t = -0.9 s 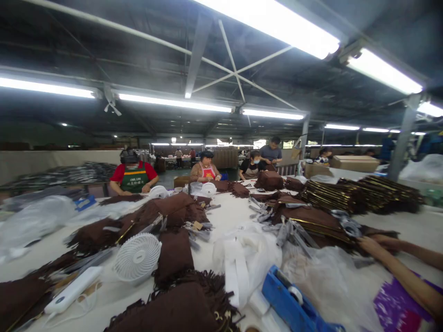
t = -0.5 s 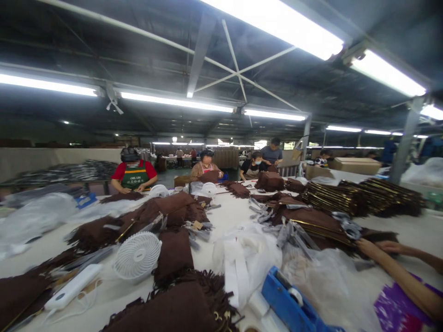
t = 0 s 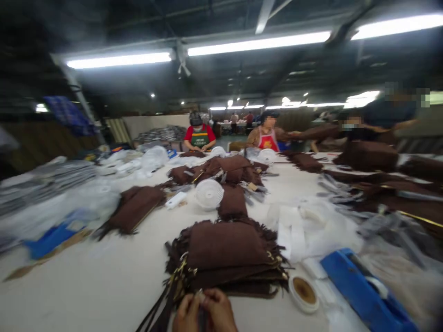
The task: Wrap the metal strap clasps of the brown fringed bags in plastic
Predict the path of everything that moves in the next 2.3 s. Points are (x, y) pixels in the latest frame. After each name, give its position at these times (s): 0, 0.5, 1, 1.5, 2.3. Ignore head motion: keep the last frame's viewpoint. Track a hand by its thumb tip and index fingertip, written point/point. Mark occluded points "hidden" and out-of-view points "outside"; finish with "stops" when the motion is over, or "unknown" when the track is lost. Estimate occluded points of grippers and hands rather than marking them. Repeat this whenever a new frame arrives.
brown fringed bag: (226, 244) (226, 244) (226, 244) (226, 244) (230, 253)
plastic-wrapped brown strap: (201, 309) (202, 313) (201, 320) (197, 323) (197, 323)
left hand: (200, 289)/(200, 300) (193, 299)/(203, 304) (193, 306)/(198, 296) (167, 302)/(172, 285) outside
right hand: (218, 278)/(217, 280) (198, 299)/(199, 298) (200, 309)/(200, 309) (215, 263)/(215, 272) (227, 279)/(229, 300)

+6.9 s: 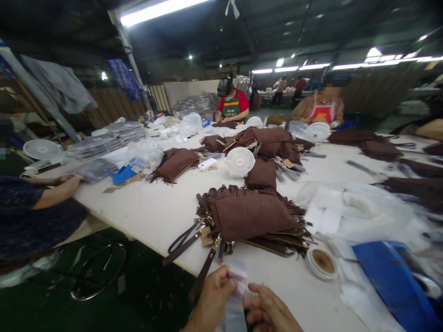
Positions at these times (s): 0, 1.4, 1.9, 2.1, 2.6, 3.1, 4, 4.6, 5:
brown wrist strap with metal clasp: (204, 272) (204, 272) (204, 272) (204, 272) (204, 272) (204, 272) (203, 272) (196, 275) (196, 277)
clear plastic sleeve: (235, 295) (206, 298) (199, 303) (199, 305) (193, 309) outside (167, 321) stops
left hand: (239, 281)/(242, 282) (196, 312)/(193, 315) (180, 317)/outside outside outside outside (164, 315)/(163, 329) stops
right hand: (255, 289)/(246, 293) (225, 270)/(231, 283) (221, 274)/(227, 287) (223, 269)/(227, 281) (222, 269)/(231, 285) (197, 292)/(204, 303) (198, 267)/(203, 274) (193, 267)/(196, 271) (194, 268)/(197, 272)

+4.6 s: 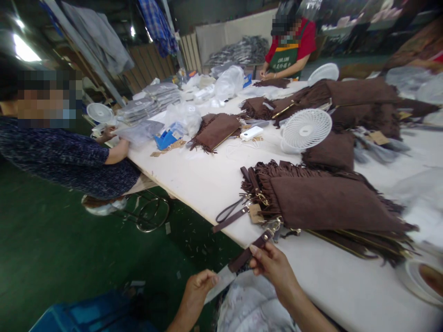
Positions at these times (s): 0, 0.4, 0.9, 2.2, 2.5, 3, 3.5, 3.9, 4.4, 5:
brown wrist strap with metal clasp: (250, 252) (251, 253) (253, 253) (262, 248) (264, 247) (270, 243) (271, 239) (277, 237) (273, 240) (275, 240)
clear plastic sleeve: (219, 283) (221, 282) (229, 278) (255, 262) (260, 255) (267, 249) (269, 245) (275, 242) (270, 245) (273, 246)
left hand: (218, 277)/(217, 285) (219, 276)/(219, 284) (225, 272)/(228, 277) (255, 254)/(261, 260) (258, 242)/(266, 253) (269, 235)/(276, 243) (271, 226)/(273, 226) (278, 219)/(280, 222) unknown
right hand: (251, 246)/(251, 249) (253, 247)/(253, 250) (255, 247)/(256, 251) (277, 231)/(270, 234) (277, 234)/(272, 244) (280, 234)/(273, 243) (284, 243)/(279, 238) (274, 243)/(270, 241) (280, 240)/(270, 248) (288, 234)/(277, 235)

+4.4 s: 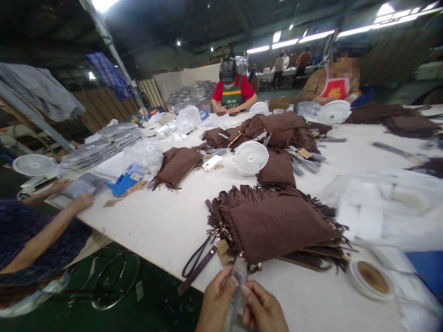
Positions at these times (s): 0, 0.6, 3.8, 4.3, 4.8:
brown wrist strap with metal clasp: (237, 288) (237, 288) hidden hidden (237, 305)
clear plastic sleeve: (235, 294) (236, 297) hidden hidden (236, 314)
right hand: (242, 286)/(237, 298) (247, 277)/(241, 278) outside outside unknown

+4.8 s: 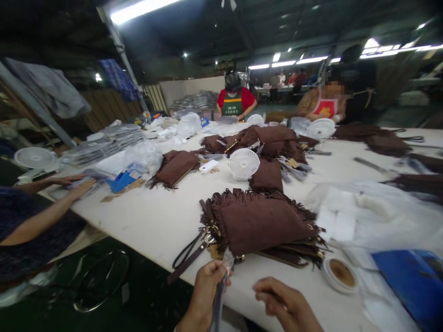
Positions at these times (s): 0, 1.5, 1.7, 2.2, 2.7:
brown wrist strap with metal clasp: (221, 288) (220, 282) stops
clear plastic sleeve: (219, 295) (219, 288) (218, 288) stops
left hand: (227, 263)/(229, 271) (223, 261)/(229, 270) (223, 261)/(228, 270) (224, 271)/(228, 270) (223, 268)/(228, 270)

